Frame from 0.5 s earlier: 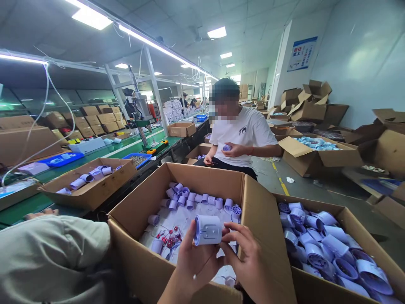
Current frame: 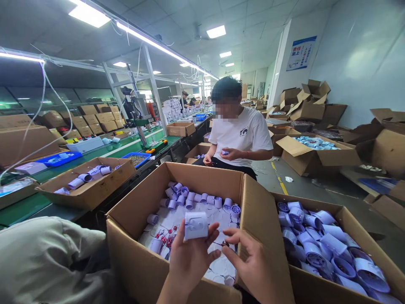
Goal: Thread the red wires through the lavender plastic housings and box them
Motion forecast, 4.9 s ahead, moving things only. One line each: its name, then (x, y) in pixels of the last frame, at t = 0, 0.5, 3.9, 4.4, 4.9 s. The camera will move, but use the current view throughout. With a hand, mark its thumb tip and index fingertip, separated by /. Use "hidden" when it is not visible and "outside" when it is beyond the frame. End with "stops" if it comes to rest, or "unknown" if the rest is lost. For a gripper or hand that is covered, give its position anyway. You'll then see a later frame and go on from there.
lavender plastic housing: (196, 225) (184, 224) (215, 253) (215, 251) (221, 254)
red-wired component: (225, 244) (230, 247) (235, 273) (227, 255) hidden
left hand: (187, 221)/(204, 224) (180, 222)/(195, 224) (217, 255)/(215, 235) (218, 249)/(215, 234) (215, 255)/(218, 243)
right hand: (224, 247)/(224, 248) (235, 245)/(232, 248) (242, 278)/(231, 274) (226, 256)/(221, 248) (221, 258)/(215, 252)

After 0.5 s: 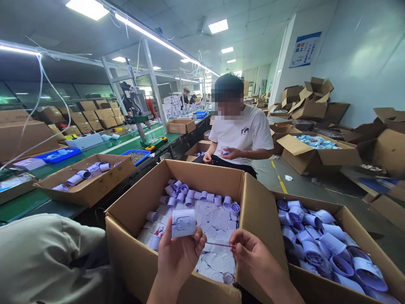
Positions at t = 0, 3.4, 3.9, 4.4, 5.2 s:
lavender plastic housing: (184, 223) (215, 251) (215, 250) (221, 253) (219, 260)
red-wired component: (230, 246) (235, 274) (227, 254) hidden hidden
left hand: (179, 220)/(195, 223) (217, 253)/(215, 234) (218, 248)/(215, 233) (214, 254)/(218, 243) (218, 266)/(220, 252)
right hand: (235, 244)/(231, 246) (243, 280)/(232, 274) (226, 256)/(221, 247) (221, 257)/(215, 251) (218, 259)/(214, 230)

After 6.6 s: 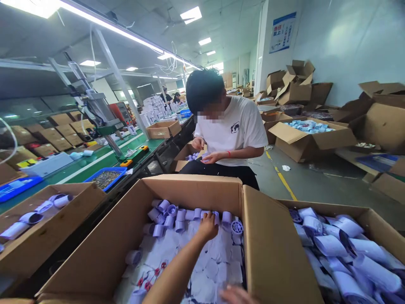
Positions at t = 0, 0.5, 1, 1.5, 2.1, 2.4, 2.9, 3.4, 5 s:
lavender plastic housing: hidden hidden hidden (155, 302) outside outside outside outside outside

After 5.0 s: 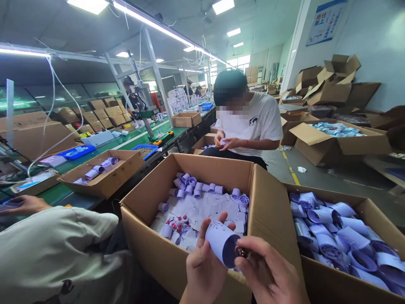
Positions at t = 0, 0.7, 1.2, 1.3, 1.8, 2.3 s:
lavender plastic housing: (223, 243) (229, 241) (222, 233) (221, 231) (216, 222) (236, 232)
left hand: (207, 242)/(205, 223) (213, 236)/(215, 222) (211, 219)/(216, 211) (210, 217)/(214, 210) (209, 208)/(217, 202) (237, 230)/(229, 212)

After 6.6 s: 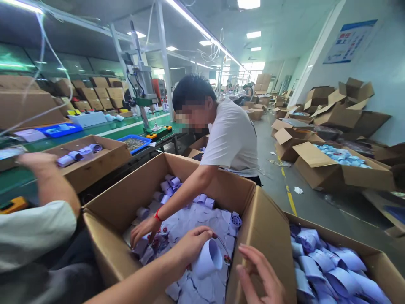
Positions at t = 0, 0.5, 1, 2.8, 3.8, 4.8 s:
lavender plastic housing: (208, 258) outside outside outside outside outside
red-wired component: (227, 258) outside outside outside outside hidden
left hand: (212, 236)/(215, 239) (168, 292)/(179, 280) outside/(175, 303) outside outside outside/(220, 289)
right hand: (241, 268)/(237, 253) outside/(208, 290) outside outside outside/(194, 297) outside

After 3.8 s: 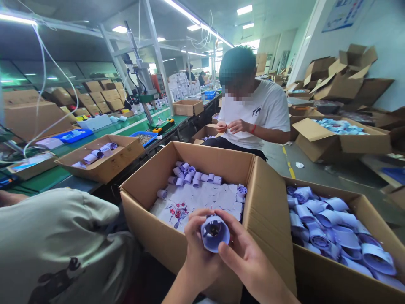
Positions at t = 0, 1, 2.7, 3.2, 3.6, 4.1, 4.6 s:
lavender plastic housing: (215, 234) (233, 233) hidden hidden hidden hidden hidden
lavender plastic housing: hidden hidden hidden hidden hidden (209, 208) (212, 226)
red-wired component: hidden hidden hidden hidden hidden (226, 217) (236, 226)
left hand: (227, 244)/(206, 221) (228, 235)/(231, 206) (219, 183)/(219, 179) unknown
right hand: (221, 243)/(216, 212) (237, 238)/(231, 217) unknown

